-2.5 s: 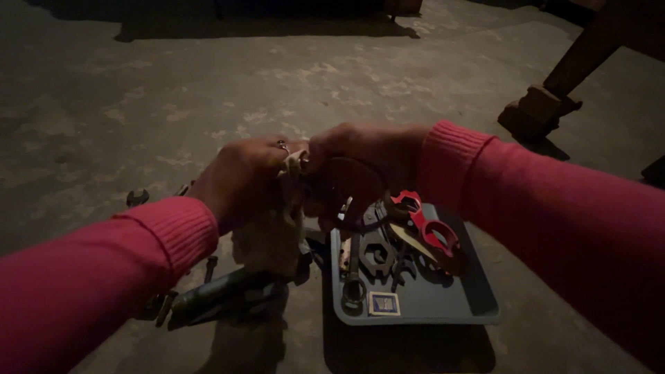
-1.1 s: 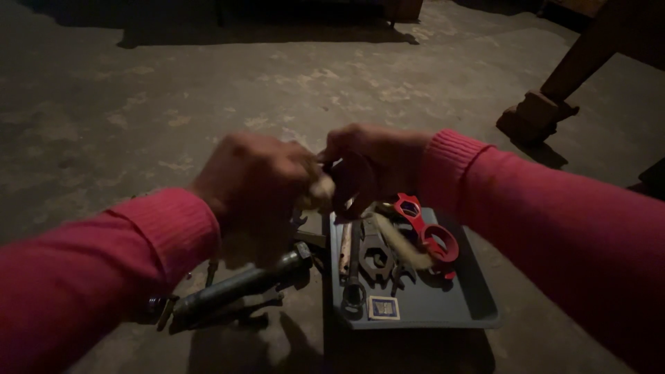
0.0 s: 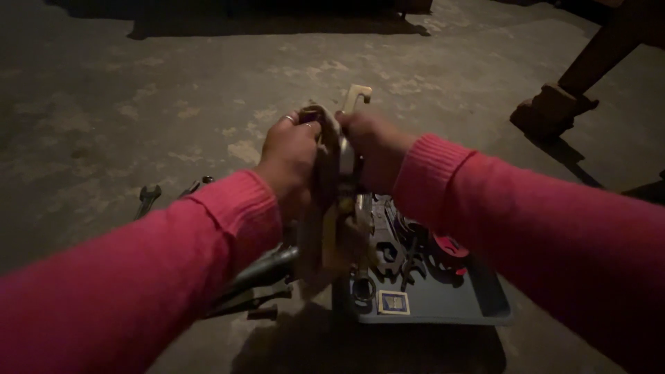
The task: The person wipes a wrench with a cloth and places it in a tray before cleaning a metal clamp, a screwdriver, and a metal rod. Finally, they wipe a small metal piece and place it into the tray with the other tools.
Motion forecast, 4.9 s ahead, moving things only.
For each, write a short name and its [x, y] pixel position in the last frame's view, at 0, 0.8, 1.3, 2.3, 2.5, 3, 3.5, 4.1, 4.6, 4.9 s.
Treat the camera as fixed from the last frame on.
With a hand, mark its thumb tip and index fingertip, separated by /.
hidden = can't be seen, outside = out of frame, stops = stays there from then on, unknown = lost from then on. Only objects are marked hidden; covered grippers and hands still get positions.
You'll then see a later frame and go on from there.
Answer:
beige cleaning cloth: [320, 203] [311, 161] [291, 152] [312, 190] [305, 185] [242, 170] [301, 199] [305, 203] [329, 155] [314, 203]
metal ring clamp with hooked lever: [347, 171] [331, 176] [324, 165] [346, 163] [335, 166] [344, 171] [328, 162] [328, 166] [341, 168] [334, 164]
left hand: [316, 127]/[322, 117] [305, 168]/[312, 133] [297, 156]/[287, 160] [323, 178]/[309, 157] [301, 153]/[298, 149] [337, 150]/[340, 134] [289, 154]/[274, 140] [291, 153]/[281, 134] [325, 161]/[328, 136] [295, 155]/[291, 143]
right hand: [338, 118]/[320, 136] [324, 128]/[316, 145] [322, 137]/[328, 143] [337, 130]/[328, 148] [339, 131]/[334, 144] [351, 111]/[322, 142] [336, 130]/[330, 138] [327, 130]/[329, 138] [341, 134]/[330, 146] [333, 133]/[332, 138]

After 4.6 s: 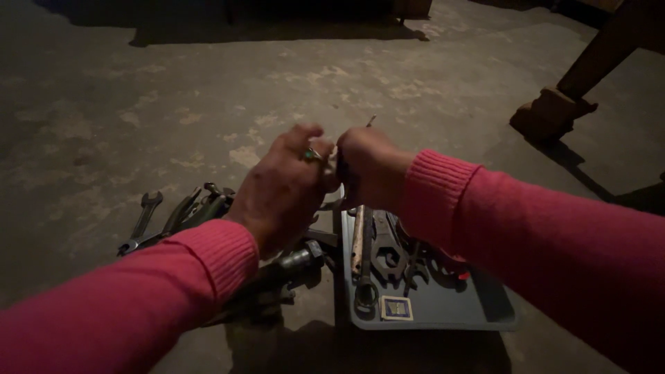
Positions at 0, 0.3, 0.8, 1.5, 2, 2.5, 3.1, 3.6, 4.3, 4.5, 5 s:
beige cleaning cloth: [328, 166] [315, 213] [335, 155] [313, 223] [297, 221] [304, 213] [278, 212] [281, 226] [285, 205] [286, 211] [285, 215]
metal ring clamp with hooked lever: [341, 179] [334, 175] [350, 171] [337, 174] [332, 172] [326, 163] [329, 168] [330, 173] [338, 149] [338, 148] [338, 159]
left hand: [324, 172]/[327, 148] [295, 166]/[292, 155] [329, 181]/[322, 139] [314, 166]/[304, 160] [299, 161]/[300, 152] [291, 167]/[304, 174] [253, 171]/[238, 160] [299, 218]/[305, 198] [279, 180]/[291, 172] [283, 169]/[295, 171] [286, 172]/[294, 167]
right hand: [340, 145]/[329, 157] [333, 145]/[332, 150] [339, 139]/[325, 152] [336, 146]/[328, 155] [335, 143]/[328, 156] [328, 133]/[327, 138] [349, 143]/[347, 148] [330, 141]/[335, 143] [362, 124]/[357, 130] [361, 120]/[363, 124] [348, 136]/[345, 138]

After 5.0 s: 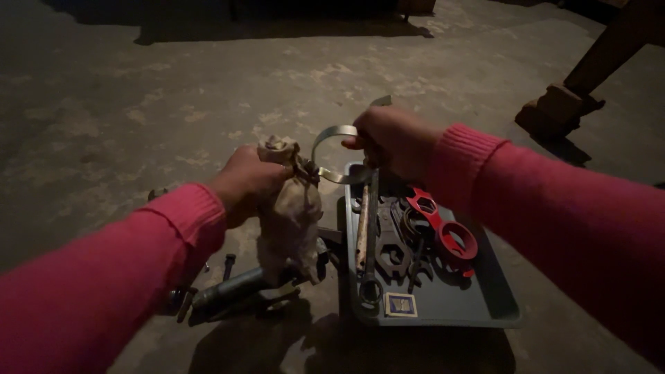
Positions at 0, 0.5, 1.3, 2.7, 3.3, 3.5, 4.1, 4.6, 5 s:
beige cleaning cloth: [290, 210] [304, 228] [298, 230] [297, 223] [292, 222] [297, 212] [267, 243] [281, 238] [265, 221]
metal ring clamp with hooked lever: [344, 154] [353, 159] [358, 163] [353, 154] [351, 153] [341, 150] [330, 166] stops
left hand: [291, 167]/[299, 162] [309, 184]/[312, 187] [279, 201]/[274, 182] [294, 156]/[321, 186] [305, 181]/[312, 187] [292, 168]/[301, 177] [298, 187]/[296, 207] [294, 184]/[292, 201] [290, 174]/[278, 167]
right hand: [354, 130]/[351, 132] [367, 121]/[368, 118] [385, 120]/[384, 123] [370, 110]/[394, 101] [372, 119]/[385, 108] [368, 117]/[360, 119] [348, 137]/[340, 133] [344, 140]/[338, 138] [351, 130]/[337, 133]

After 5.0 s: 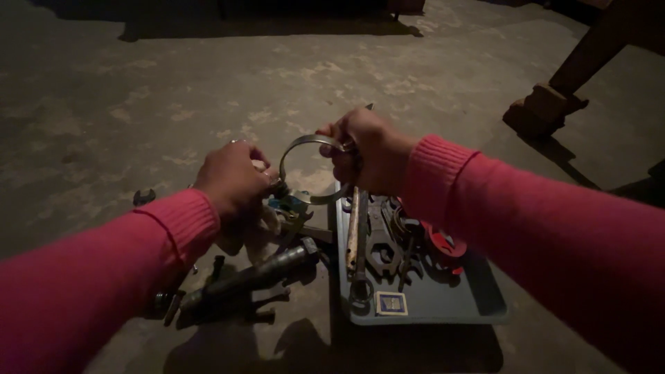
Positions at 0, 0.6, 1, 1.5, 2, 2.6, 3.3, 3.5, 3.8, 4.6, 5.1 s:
beige cleaning cloth: [253, 223] [243, 240] [247, 193] [288, 142] [290, 164] [267, 191] [244, 205] [229, 221] [275, 201] [273, 194] [260, 177]
metal ring clamp with hooked lever: [316, 168] [304, 164] [314, 178] [313, 148] [312, 154] [292, 188] [320, 209] [336, 203] [328, 189] [340, 171] [341, 167]
left hand: [277, 176]/[265, 169] [247, 185]/[254, 192] [238, 134]/[257, 153] [259, 102]/[289, 115] [313, 144]/[312, 127] [268, 139]/[245, 123] [286, 147]/[259, 158] [287, 165]/[262, 179] [282, 145]/[269, 136] [307, 150]/[305, 156] [294, 143]/[296, 144]
right hand: [337, 131]/[324, 135] [321, 122]/[302, 105] [302, 119]/[314, 127] [302, 157]/[293, 123] [303, 162]/[287, 142] [290, 206]/[276, 174] [299, 200]/[289, 196] [316, 197]/[306, 196] [305, 172]/[301, 190] [313, 162]/[309, 151] [305, 150]/[302, 151]

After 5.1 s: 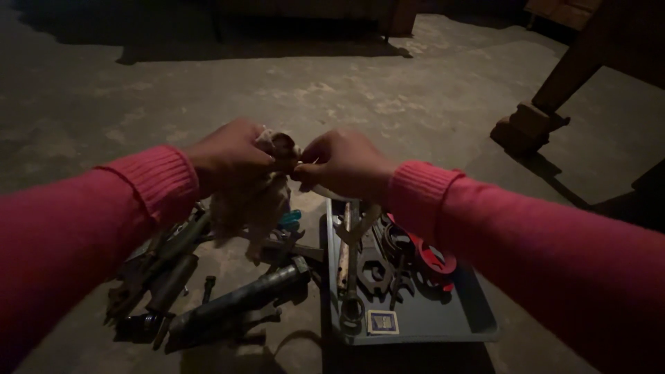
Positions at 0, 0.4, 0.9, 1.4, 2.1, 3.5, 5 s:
beige cleaning cloth: [255, 197] [232, 200] [278, 188] [271, 219] [273, 207] [266, 220] [280, 209]
metal ring clamp with hooked lever: [332, 187] [337, 191] [341, 188] [341, 193] [342, 193] [338, 203] [349, 198]
left hand: [287, 165]/[289, 165] [283, 160]/[254, 168] [276, 128]/[291, 143] [305, 188]/[305, 184] [278, 157]/[267, 149] [286, 180]/[295, 167] [269, 143]/[278, 166]
right hand: [298, 171]/[295, 172] [295, 166]/[299, 179] [308, 160]/[305, 167] [299, 167]/[299, 173] [299, 183]/[303, 182] [301, 187]/[310, 186] [308, 173]/[330, 184]

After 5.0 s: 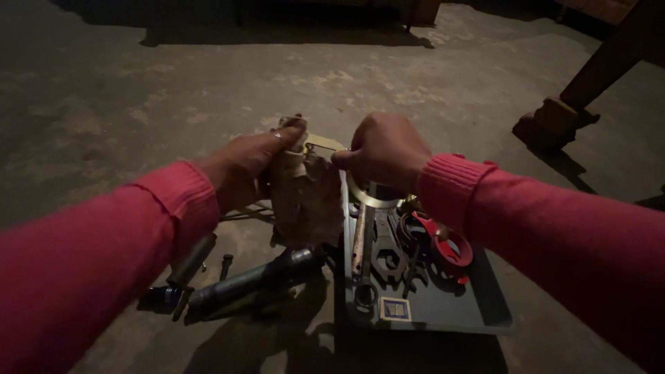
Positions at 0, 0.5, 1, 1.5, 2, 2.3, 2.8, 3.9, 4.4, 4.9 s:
beige cleaning cloth: [304, 192] [291, 210] [302, 201] [289, 179] [330, 194] [329, 178] [312, 203] [320, 151] [317, 184] [328, 161]
metal ring clamp with hooked lever: [374, 185] [373, 186] [364, 202] [375, 201] [351, 160] [348, 181] [335, 162] [341, 145] [337, 151] [369, 130]
left hand: [296, 125]/[304, 149] [297, 148]/[303, 161] [308, 142]/[308, 167] [302, 172]/[290, 167] [333, 161]/[332, 145] [339, 160]/[334, 140] [313, 167]/[314, 143] [306, 138]/[301, 125] [315, 130]/[325, 132] [328, 149]/[318, 124]
right hand: [334, 158]/[355, 170] [333, 162]/[353, 171] [330, 176]/[345, 187] [341, 180]/[356, 187] [333, 121]/[322, 141] [343, 140]/[328, 157] [332, 135]/[324, 151] [339, 121]/[328, 127] [342, 110]/[327, 148] [367, 94]/[345, 106]

